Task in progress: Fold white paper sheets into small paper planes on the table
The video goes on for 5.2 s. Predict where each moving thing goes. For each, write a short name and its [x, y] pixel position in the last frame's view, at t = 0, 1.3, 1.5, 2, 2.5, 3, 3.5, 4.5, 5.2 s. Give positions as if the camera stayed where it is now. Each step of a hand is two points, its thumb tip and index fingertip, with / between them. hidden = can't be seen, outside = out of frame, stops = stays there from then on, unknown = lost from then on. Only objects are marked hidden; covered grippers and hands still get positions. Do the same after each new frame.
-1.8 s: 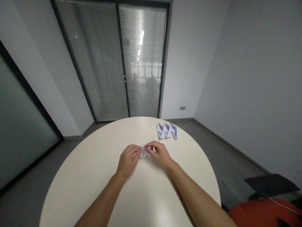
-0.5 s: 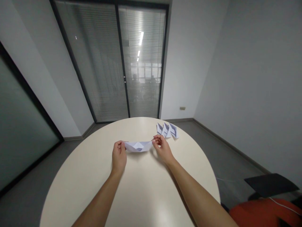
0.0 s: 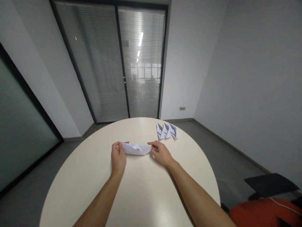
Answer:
white folded paper sheet: [137, 149] [144, 153] [144, 153] [143, 154] [143, 156] [143, 155] [142, 154] [143, 136] [151, 128]
left hand: [121, 142]/[122, 143] [142, 154]/[146, 152] [141, 154]/[144, 155] [139, 155]/[142, 156] [138, 158]/[142, 159] [140, 159]/[143, 155] [133, 153]/[135, 152] [130, 156]/[130, 154] [131, 155]/[131, 152]
right hand: [153, 150]/[147, 144] [146, 153]/[145, 153] [146, 154]/[145, 154] [149, 155]/[145, 155] [147, 158]/[143, 157] [149, 158]/[144, 156] [153, 156]/[149, 152] [151, 141]/[148, 141] [150, 138]/[148, 138]

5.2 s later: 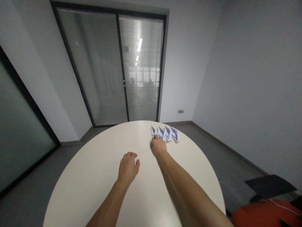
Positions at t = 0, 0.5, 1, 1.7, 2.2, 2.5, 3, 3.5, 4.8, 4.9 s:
white folded paper sheet: [154, 132] [156, 134] [156, 134] [156, 134] [156, 134] [154, 134] [147, 140] [140, 150] [142, 148] [142, 148]
left hand: [137, 160]/[137, 157] [146, 165]/[143, 155] [148, 164]/[144, 154] unknown
right hand: [154, 142]/[152, 143] [154, 158]/[155, 150] [156, 159]/[155, 150] [154, 156]/[155, 148] [151, 152]/[153, 140] [152, 149]/[153, 140] [157, 152]/[155, 151] [156, 154]/[151, 151] [156, 145]/[154, 147] [157, 144]/[155, 145]

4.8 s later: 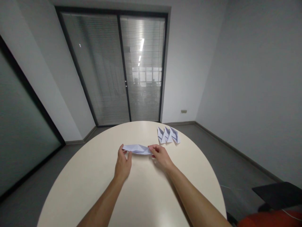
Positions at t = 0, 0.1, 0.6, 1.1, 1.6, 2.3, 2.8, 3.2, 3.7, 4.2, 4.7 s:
white folded paper sheet: [137, 149] [137, 150] [138, 148] [139, 149] [140, 153] [140, 155] [136, 155] [134, 153] [136, 151] [135, 156] [137, 164]
left hand: [129, 151]/[123, 145] [128, 151]/[123, 145] [128, 150]/[125, 144] [127, 150]/[128, 147] [125, 148]/[126, 149] [122, 146]/[124, 147] [128, 152]/[127, 145] unknown
right hand: [148, 147]/[147, 149] [149, 146]/[147, 148] [150, 142]/[150, 144] [150, 143]/[151, 144] [149, 147]/[148, 149] [148, 151]/[147, 148] [144, 164]/[141, 150] [146, 156]/[145, 157] [154, 144]/[156, 144] [144, 156]/[142, 150] [141, 156]/[138, 148]

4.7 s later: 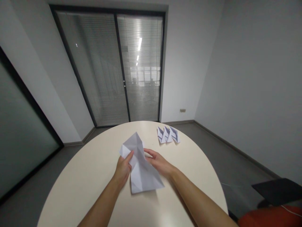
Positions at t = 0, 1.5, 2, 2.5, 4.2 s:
white folded paper sheet: [161, 135] [159, 134] [144, 142] [135, 152] [133, 153]
left hand: [134, 150]/[133, 146] [140, 169]/[140, 159] [135, 150]/[121, 144] [130, 151]/[121, 145] unknown
right hand: [145, 159]/[141, 150] [158, 149]/[160, 141] [155, 146]/[154, 143] [149, 155]/[146, 153] [147, 158]/[146, 158]

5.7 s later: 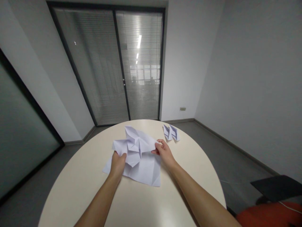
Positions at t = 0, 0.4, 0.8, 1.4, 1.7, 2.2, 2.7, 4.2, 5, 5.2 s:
white folded paper sheet: [134, 148] [132, 149] [134, 146] [139, 149] [140, 153] [141, 162] [138, 151] [132, 164] stops
white folded paper sheet: [167, 132] [167, 132] [167, 132] [167, 132] [167, 132] [167, 132] [167, 132] [165, 133] [146, 145] [143, 157]
left hand: [127, 154]/[124, 147] [131, 148]/[129, 143] [130, 145]/[128, 142] [131, 150]/[131, 147] [131, 150]/[132, 146] [137, 153]/[140, 148] [123, 145]/[124, 146] [136, 161]/[133, 153] [137, 152]/[129, 140] [133, 148]/[132, 142]
right hand: [154, 143]/[156, 143] [148, 152]/[147, 151] [148, 161]/[144, 144] [150, 153]/[152, 137] [150, 155]/[149, 143] [148, 161]/[144, 150] [153, 152]/[152, 139] [165, 143]/[166, 140] [156, 142]/[155, 140] [154, 146]/[150, 143]

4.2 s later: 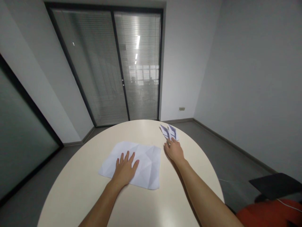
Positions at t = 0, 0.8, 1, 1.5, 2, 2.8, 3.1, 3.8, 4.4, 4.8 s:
white folded paper sheet: [165, 133] [147, 146] [144, 158] [146, 167] [141, 163] [143, 155] [145, 153] [143, 158] [145, 163] [146, 164]
left hand: [137, 161]/[134, 153] [138, 153]/[129, 140] [134, 149]/[132, 143] [143, 157]/[144, 152] [138, 153]/[139, 154] [133, 149]/[134, 144] [134, 152]/[137, 147] [134, 151]/[135, 149] [139, 152]/[139, 150] [140, 152]/[140, 150]
right hand: [166, 143]/[167, 140] [157, 143]/[155, 140] [154, 146]/[151, 143] [151, 148]/[149, 146] [153, 146]/[151, 146] [149, 148]/[149, 152] [154, 143]/[151, 149] [154, 148]/[153, 137] [157, 152]/[148, 148] [156, 152]/[148, 149]

